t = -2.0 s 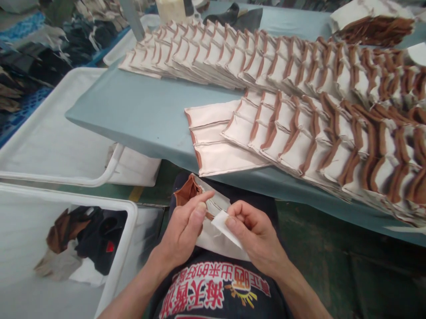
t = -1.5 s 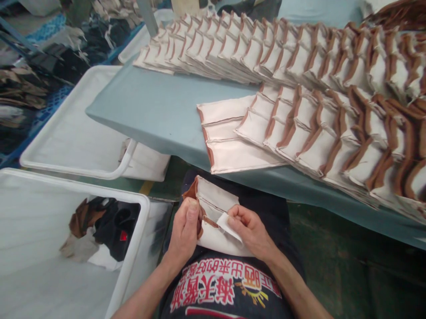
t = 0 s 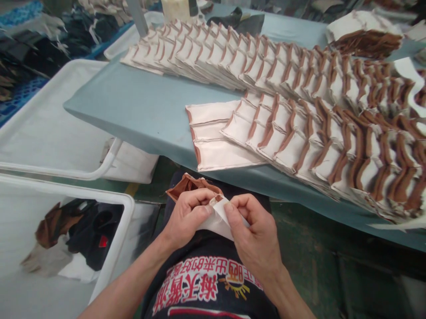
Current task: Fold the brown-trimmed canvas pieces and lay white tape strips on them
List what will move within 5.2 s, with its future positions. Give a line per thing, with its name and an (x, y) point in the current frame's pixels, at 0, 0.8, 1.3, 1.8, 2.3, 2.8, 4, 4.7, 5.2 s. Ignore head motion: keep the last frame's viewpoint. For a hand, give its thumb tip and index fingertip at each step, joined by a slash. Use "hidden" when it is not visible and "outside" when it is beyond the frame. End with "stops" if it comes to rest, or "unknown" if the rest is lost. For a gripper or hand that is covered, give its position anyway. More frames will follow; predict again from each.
brown-trimmed canvas piece: (208, 208) (208, 210) (206, 215) (208, 221) (211, 225) (214, 230) (222, 226) (213, 226) (218, 229)
white tape strip: (223, 213) (219, 210) (217, 224) (217, 251) (211, 252) (213, 258) (216, 243) (232, 254) (237, 256)
left hand: (215, 206)/(220, 211) (221, 211)/(218, 210) (212, 208)/(209, 215) (205, 216)/(205, 223) (200, 211)/(201, 220) (199, 213)/(199, 223) (212, 200)/(203, 210) (210, 211)/(212, 220) (221, 220)/(216, 231)
right hand: (225, 204)/(228, 217) (222, 204)/(225, 215) (217, 213)/(222, 225) (218, 210)/(198, 197) (210, 205)/(205, 209) (212, 206)/(210, 215) (219, 192)/(214, 191) (224, 222)/(227, 227) (227, 225)/(236, 232)

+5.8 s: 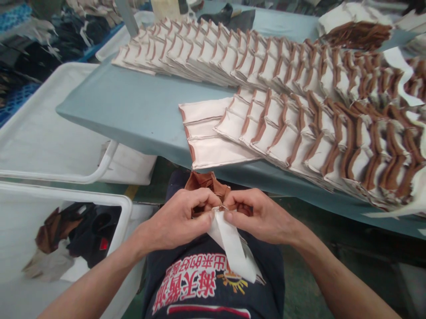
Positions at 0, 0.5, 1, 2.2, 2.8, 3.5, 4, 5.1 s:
brown-trimmed canvas piece: (216, 223) (216, 225) (220, 225) (226, 231) (227, 249) (224, 236) (229, 229) (231, 242)
white tape strip: (234, 250) (235, 251) (238, 259) (241, 275) (247, 292) (238, 286) (208, 262) hidden
left hand: (210, 215)/(217, 220) (209, 215)/(218, 218) (215, 219)/(230, 218) (232, 236)/(215, 242) (247, 266)/(201, 254) (227, 238)/(196, 248) (194, 201)/(165, 218) (239, 197)/(235, 213)
right hand: (225, 217)/(234, 222) (221, 215)/(232, 221) (225, 226)/(231, 223) (237, 236)/(237, 239) (243, 246)/(253, 261) (231, 235)/(233, 252) (245, 214)/(250, 217) (243, 207)/(254, 210)

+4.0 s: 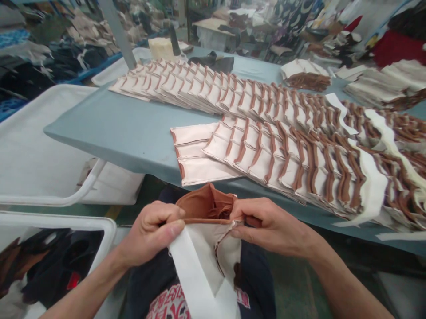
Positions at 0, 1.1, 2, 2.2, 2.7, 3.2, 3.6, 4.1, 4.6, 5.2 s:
brown-trimmed canvas piece: (214, 246) (215, 258) (194, 264) (193, 260) (190, 255) (204, 252) (206, 254) (202, 254) (197, 254) (197, 258)
left hand: (183, 221)/(155, 239) (221, 215)/(219, 230) (215, 212)/(190, 224) (211, 217)/(191, 229) (186, 211)/(188, 216) (197, 214)/(208, 217) (200, 215)/(207, 217) (204, 214)/(192, 229) (202, 217)/(191, 227) (210, 234)/(191, 254)
right hand: (229, 230)/(234, 233) (226, 224)/(236, 226) (210, 223)/(223, 227) (205, 222)/(217, 225) (206, 211)/(210, 219) (215, 219)/(224, 224) (215, 219)/(225, 223) (217, 220)/(213, 232) (220, 218)/(218, 229) (218, 237)/(217, 244)

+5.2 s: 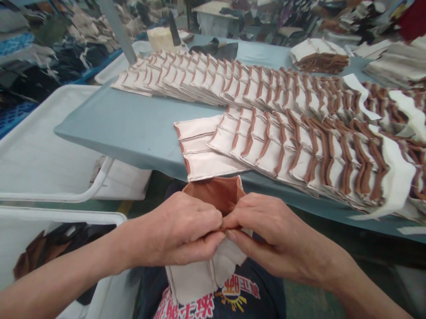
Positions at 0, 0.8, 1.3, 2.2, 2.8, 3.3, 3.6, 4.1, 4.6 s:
brown-trimmed canvas piece: (206, 253) (224, 254) (221, 246) (219, 247) (223, 249) (220, 248) (219, 248) (219, 244) (219, 248)
left hand: (218, 229)/(200, 248) (226, 220)/(233, 218) (224, 213)/(229, 220) (232, 208)/(218, 223) (233, 220)/(225, 227) (218, 206)/(218, 218) (219, 207)/(213, 220) (217, 208)/(222, 209) (216, 211)/(227, 208)
right hand: (227, 231)/(226, 238) (257, 216)/(253, 226) (250, 213)/(240, 216) (227, 217)/(239, 219) (232, 213)/(235, 221) (232, 212)/(238, 218) (232, 208)/(234, 217) (226, 206)/(232, 212) (225, 206)/(231, 213)

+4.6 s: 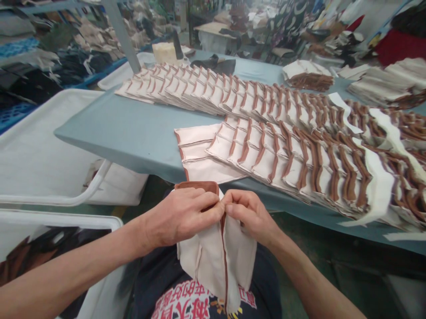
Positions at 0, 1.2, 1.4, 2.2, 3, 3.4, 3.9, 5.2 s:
brown-trimmed canvas piece: (216, 248) (217, 247) (217, 244) (226, 242) (227, 240) (237, 233) (220, 241) (211, 244)
left hand: (215, 212)/(224, 210) (232, 205)/(210, 220) (222, 198)/(204, 211) (218, 211)/(197, 226) (238, 205)/(239, 210) (233, 194)/(235, 206) (224, 206)/(227, 217) (229, 210)/(214, 221)
right hand: (223, 208)/(228, 215) (232, 208)/(238, 232) (228, 203)/(228, 224) (250, 197)/(250, 205) (248, 199)/(253, 211) (245, 188)/(255, 200) (232, 211)/(242, 213) (220, 207)/(233, 217)

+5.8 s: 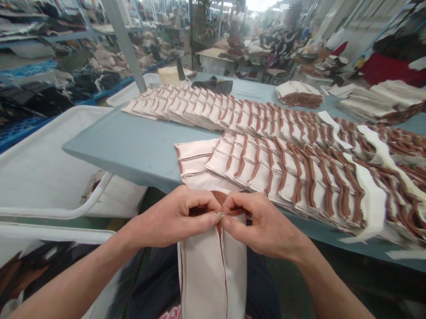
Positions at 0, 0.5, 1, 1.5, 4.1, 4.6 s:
brown-trimmed canvas piece: (213, 261) (224, 240) (219, 219) (214, 229) hidden hidden
white tape strip: hidden hidden (227, 203) (223, 224) hidden hidden
white tape strip: (335, 129) (335, 129) (335, 129) (335, 129) (338, 135) (334, 102)
left hand: (220, 217)/(215, 228) (231, 182)/(211, 200) (224, 209)/(224, 226) (219, 217)/(221, 228) unknown
right hand: (225, 220)/(231, 225) (231, 184)/(227, 182) (233, 211)/(234, 218) (226, 230)/(221, 231) (322, 114)/(326, 113) (336, 90)/(332, 99)

